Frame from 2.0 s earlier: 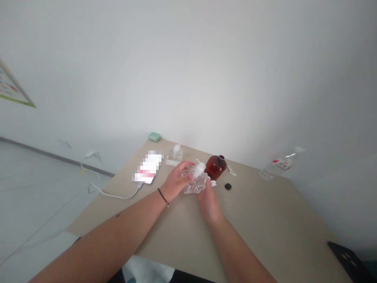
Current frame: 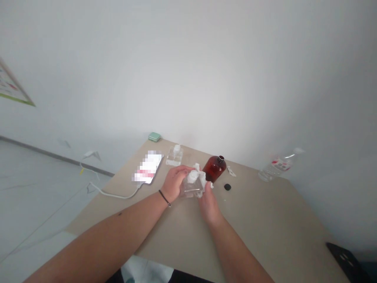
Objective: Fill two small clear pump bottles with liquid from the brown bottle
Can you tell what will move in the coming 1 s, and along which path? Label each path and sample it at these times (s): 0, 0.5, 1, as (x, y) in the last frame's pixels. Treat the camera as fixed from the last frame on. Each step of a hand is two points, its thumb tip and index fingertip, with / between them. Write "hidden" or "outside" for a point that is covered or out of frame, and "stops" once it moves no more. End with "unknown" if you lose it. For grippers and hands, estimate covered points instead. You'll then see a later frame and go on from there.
small clear pump bottle: (194, 184) (185, 176) (186, 178)
crumpled white tissue: (203, 179) (199, 183) (195, 186)
left hand: (188, 171)/(195, 173) (182, 164)/(184, 166) (180, 164)/(185, 165)

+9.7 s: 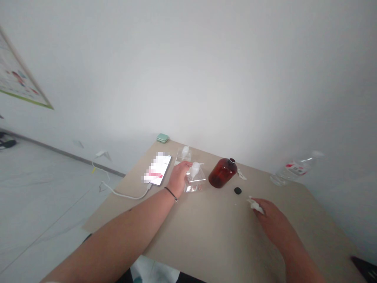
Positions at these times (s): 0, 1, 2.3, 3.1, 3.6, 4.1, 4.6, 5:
small clear pump bottle: (195, 179) (196, 185) (199, 158) (199, 161) stops
crumpled white tissue: (256, 205) (254, 215) stops
left hand: (190, 164)/(194, 168) (195, 165)/(200, 173) (197, 164)/(209, 182) (196, 164)/(209, 182) (197, 166)/(208, 183) (201, 170)/(208, 185) (205, 175)/(206, 185) (209, 191)/(205, 172)
right hand: (258, 208)/(250, 201) (200, 177)/(202, 174) (200, 151)/(203, 152) (204, 140)/(206, 136) unknown

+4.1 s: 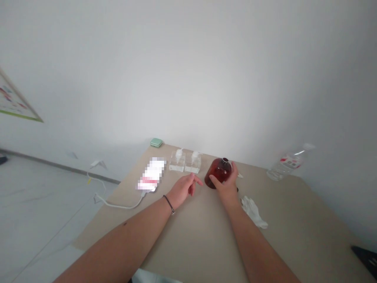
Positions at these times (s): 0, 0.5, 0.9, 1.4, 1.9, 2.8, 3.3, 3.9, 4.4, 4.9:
brown bottle: (218, 173) (219, 174) (216, 177) (210, 184) (218, 194) (210, 185) (212, 189) (213, 196) (214, 204) (215, 203)
crumpled white tissue: (253, 212) (253, 212) (253, 212) (253, 212) (253, 212) (243, 220) (242, 185) (231, 201) (236, 203) (242, 196)
left hand: (194, 172)/(203, 187) (198, 176)/(201, 187) (204, 192)/(199, 173) (208, 202)/(202, 174) (210, 212)/(207, 179) (205, 199)/(201, 179) (206, 201)/(203, 181) (206, 213)/(206, 186) (208, 208)/(208, 195) (203, 198)/(210, 197)
right hand: (211, 175)/(231, 162) (210, 176)/(227, 162) (207, 180)/(222, 165) (217, 186)/(217, 171) (227, 180)/(233, 193) (240, 214)/(235, 206) (244, 183)/(246, 180) (229, 183)/(223, 182) (234, 184)/(224, 185) (254, 182)/(239, 173)

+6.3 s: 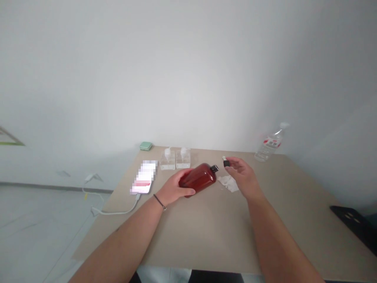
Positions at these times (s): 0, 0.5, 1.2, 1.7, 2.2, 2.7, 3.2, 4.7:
brown bottle: (198, 179) (201, 184) (201, 184) (201, 190) (200, 180) (197, 175) (205, 183) (195, 174)
black bottle cap: (227, 164) (220, 178) (219, 178) (221, 180) (218, 169) (211, 160) (220, 165) (200, 153)
crumpled white tissue: (229, 183) (229, 183) (229, 183) (226, 181) (224, 179) (219, 173) (215, 162) (206, 166)
left hand: (196, 191)/(194, 170) (199, 197)/(197, 173) (199, 196)/(198, 175) (198, 191)/(201, 181) (199, 186)/(197, 173) (195, 177)/(192, 169) (207, 195)/(205, 173) (203, 184)/(192, 161)
right hand: (224, 166)/(223, 159) (219, 170)/(222, 180) (218, 179)/(216, 176) (219, 173)/(222, 181) (222, 166)/(220, 174) (221, 165)/(218, 161) (231, 165)/(211, 161) (205, 178)/(208, 160)

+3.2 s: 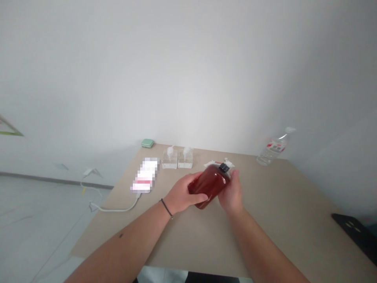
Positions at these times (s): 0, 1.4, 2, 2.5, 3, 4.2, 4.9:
brown bottle: (209, 186) (198, 175) (183, 170) (190, 175) (192, 180) (184, 175) (186, 176)
black bottle cap: (224, 168) (203, 154) (181, 152) (196, 154) (195, 157) (183, 152) (189, 155)
crumpled white tissue: (219, 165) (210, 168) (186, 174) (189, 174) (201, 167) (193, 174) (222, 171)
left hand: (210, 198)/(208, 175) (206, 187)/(194, 162) (186, 166)/(184, 162) (185, 165)/(186, 161) (192, 169)/(196, 166) (180, 164)/(186, 162) (191, 174)/(183, 159)
right hand: (236, 169)/(215, 163) (208, 180)/(211, 162) (191, 197)/(189, 173) (191, 190)/(188, 169) (201, 183)/(204, 163) (192, 193)/(197, 170) (218, 170)/(220, 168)

